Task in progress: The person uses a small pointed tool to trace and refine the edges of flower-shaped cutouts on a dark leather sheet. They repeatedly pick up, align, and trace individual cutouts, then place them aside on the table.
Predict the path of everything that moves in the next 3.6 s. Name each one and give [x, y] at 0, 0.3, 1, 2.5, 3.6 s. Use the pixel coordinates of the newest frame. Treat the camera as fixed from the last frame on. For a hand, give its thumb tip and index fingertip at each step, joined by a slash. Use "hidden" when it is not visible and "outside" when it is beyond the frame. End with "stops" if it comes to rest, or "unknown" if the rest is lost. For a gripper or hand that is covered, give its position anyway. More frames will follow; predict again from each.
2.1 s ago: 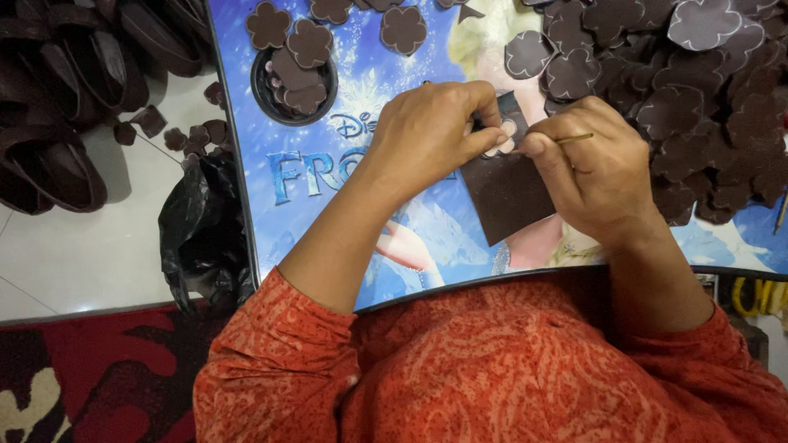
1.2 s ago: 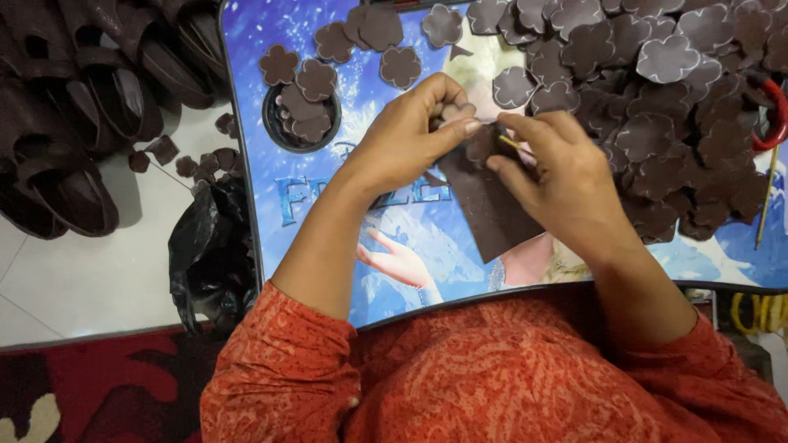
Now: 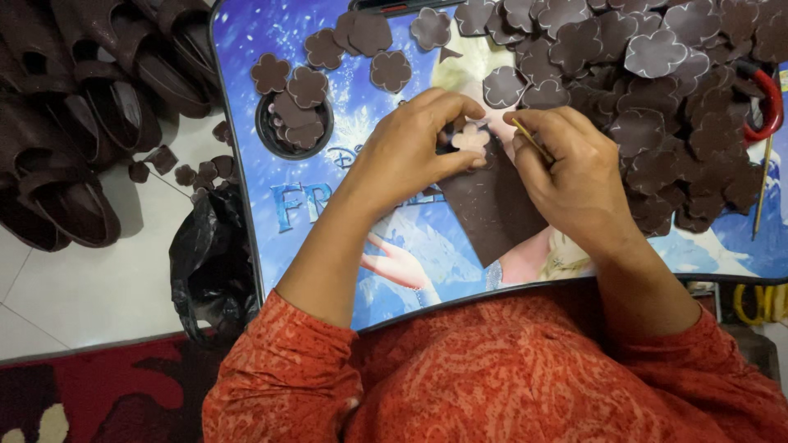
pale pink flower template: [470, 140] [471, 146] [474, 147] [499, 161] [516, 144]
thin gold tracing tool: [531, 139] [522, 136] [504, 141] [541, 145] [554, 138]
left hand: [480, 164]/[477, 117] [466, 172]/[475, 121] [472, 175]/[475, 127] [481, 123]/[479, 113] [458, 169]/[462, 132]
right hand: [517, 138]/[514, 115] [512, 145]/[510, 121] [491, 164]/[497, 128] [516, 156]/[510, 139] [535, 132]/[535, 115]

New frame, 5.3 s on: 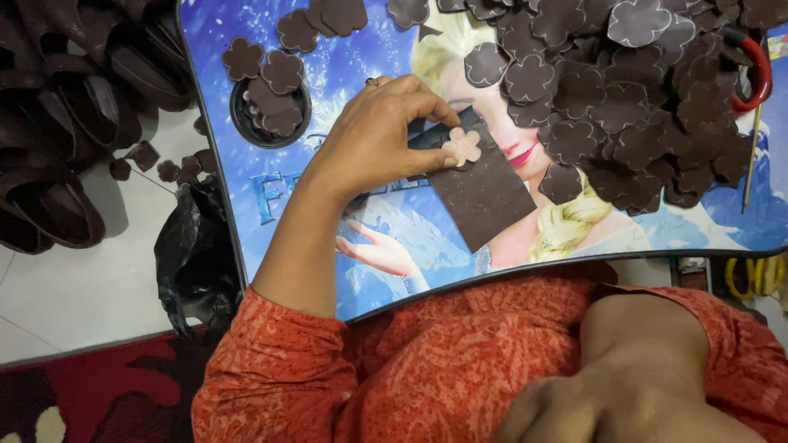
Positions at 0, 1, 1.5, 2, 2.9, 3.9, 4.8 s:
pale pink flower template: [462, 146] [470, 147] [473, 146] [475, 146] [525, 112] [473, 153] [477, 155]
thin gold tracing tool: hidden hidden [511, 147] [503, 163] hidden [519, 162] [528, 163]
left hand: [450, 166]/[450, 124] [461, 176]/[464, 123] [463, 164]/[464, 126] [459, 169]/[460, 130] [459, 165]/[460, 120] [450, 156]/[461, 126] [459, 160]/[463, 135]

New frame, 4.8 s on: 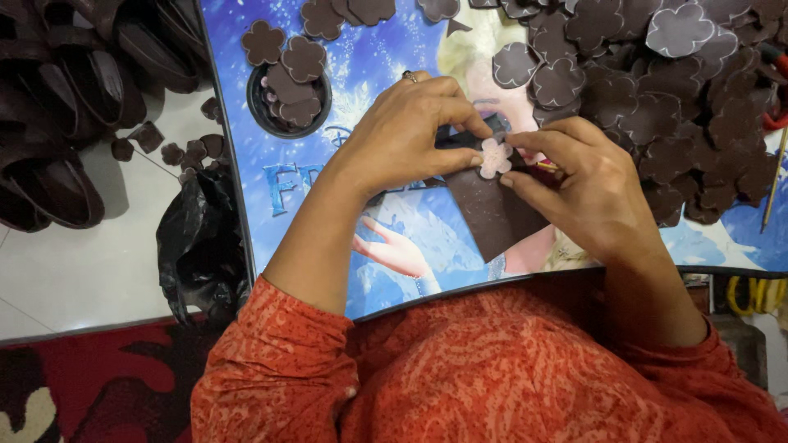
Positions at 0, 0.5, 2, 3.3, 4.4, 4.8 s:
thin gold tracing tool: [545, 169] [545, 173] [543, 170] [542, 170] [546, 151] [535, 152]
left hand: [475, 161]/[480, 137] [473, 160]/[480, 137] [468, 154]/[478, 136] [470, 163]/[482, 139] [487, 233]/[487, 222] [479, 246]/[481, 235]
right hand: [506, 180]/[512, 137] [508, 175]/[510, 138] [504, 171]/[512, 141] [505, 171]/[511, 141] [507, 151]/[508, 150] [500, 153]/[506, 148]

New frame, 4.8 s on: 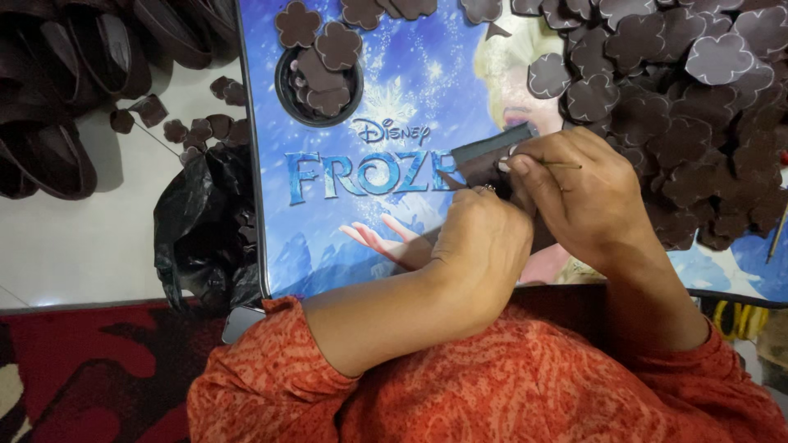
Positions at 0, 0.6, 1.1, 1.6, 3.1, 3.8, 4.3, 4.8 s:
pale pink flower template: [508, 161] [510, 160] [512, 160] [515, 161] [510, 161] [523, 173] stops
thin gold tracing tool: [554, 165] [565, 162] [575, 155] [581, 148] [586, 157] [593, 155] [586, 164] [584, 165]
left hand: [486, 253]/[488, 242] [492, 244]/[494, 230] [502, 230]/[510, 169] [501, 224]/[509, 171] [492, 210]/[503, 178] [509, 166]/[510, 164] [511, 166]/[507, 161] [515, 168]/[507, 150]
right hand: [519, 163]/[525, 158] [523, 159]/[526, 160] [534, 149]/[535, 150] [541, 136]/[543, 146] [546, 140]/[548, 150] [560, 142]/[564, 149] [549, 150]/[554, 165] [548, 149]/[554, 162]

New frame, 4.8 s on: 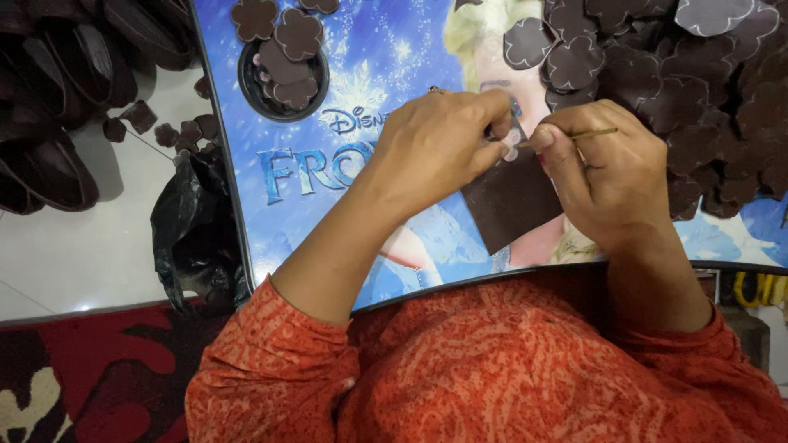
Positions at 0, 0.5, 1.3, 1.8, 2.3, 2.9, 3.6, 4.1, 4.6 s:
thin gold tracing tool: [576, 137] [571, 143] [568, 152] [570, 145] [553, 157] [565, 149] [551, 153] [559, 154] [623, 134]
left hand: [505, 146]/[496, 127] [504, 145]/[492, 129] [501, 144]/[492, 135] [504, 144]/[494, 132] [502, 142]/[496, 123] [489, 124]/[499, 118] [494, 126]/[501, 117] [495, 126]/[501, 119] [505, 137]/[501, 104]
right hand: [537, 122]/[545, 136] [525, 142]/[534, 151] [519, 148]/[535, 162] [522, 145]/[533, 150] [510, 155]/[522, 158] [515, 144]/[521, 150] [505, 146]/[517, 149] [508, 146]/[520, 152] [596, 115]/[569, 130]

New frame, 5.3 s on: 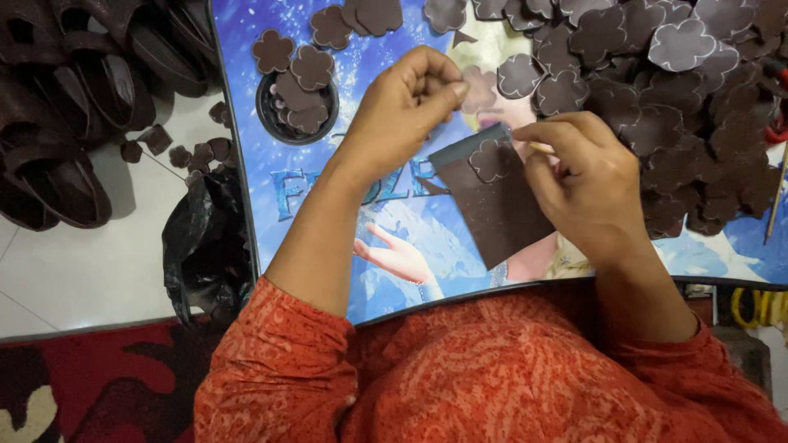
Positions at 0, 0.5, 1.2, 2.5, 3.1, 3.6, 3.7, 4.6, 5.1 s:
pale pink flower template: [478, 90] [478, 99] [474, 116] [465, 151] [467, 154] [466, 156] [469, 158] [487, 176] [497, 136]
thin gold tracing tool: [540, 148] [576, 135] [512, 160] [523, 222] [518, 206] [510, 208] [505, 208] hidden hidden
brown leather flower cutout: [490, 161] [490, 161] [486, 162] [500, 207] [500, 203] [498, 206] [497, 206] [498, 175] [520, 120]
left hand: [466, 92]/[460, 87] [467, 97]/[459, 93] [465, 103]/[464, 99] [457, 139]/[464, 127] [461, 144]/[466, 130] [463, 147]/[469, 133] [461, 149]/[472, 134] [476, 166]/[476, 156] [480, 132]/[472, 119]
right hand: [531, 149]/[522, 130] [568, 139]/[551, 124] [497, 173]/[508, 144] [499, 233]/[517, 203] [499, 235]/[508, 190] [499, 236]/[502, 196] [499, 239]/[503, 202] [511, 174]/[504, 156] [521, 162]/[520, 122]

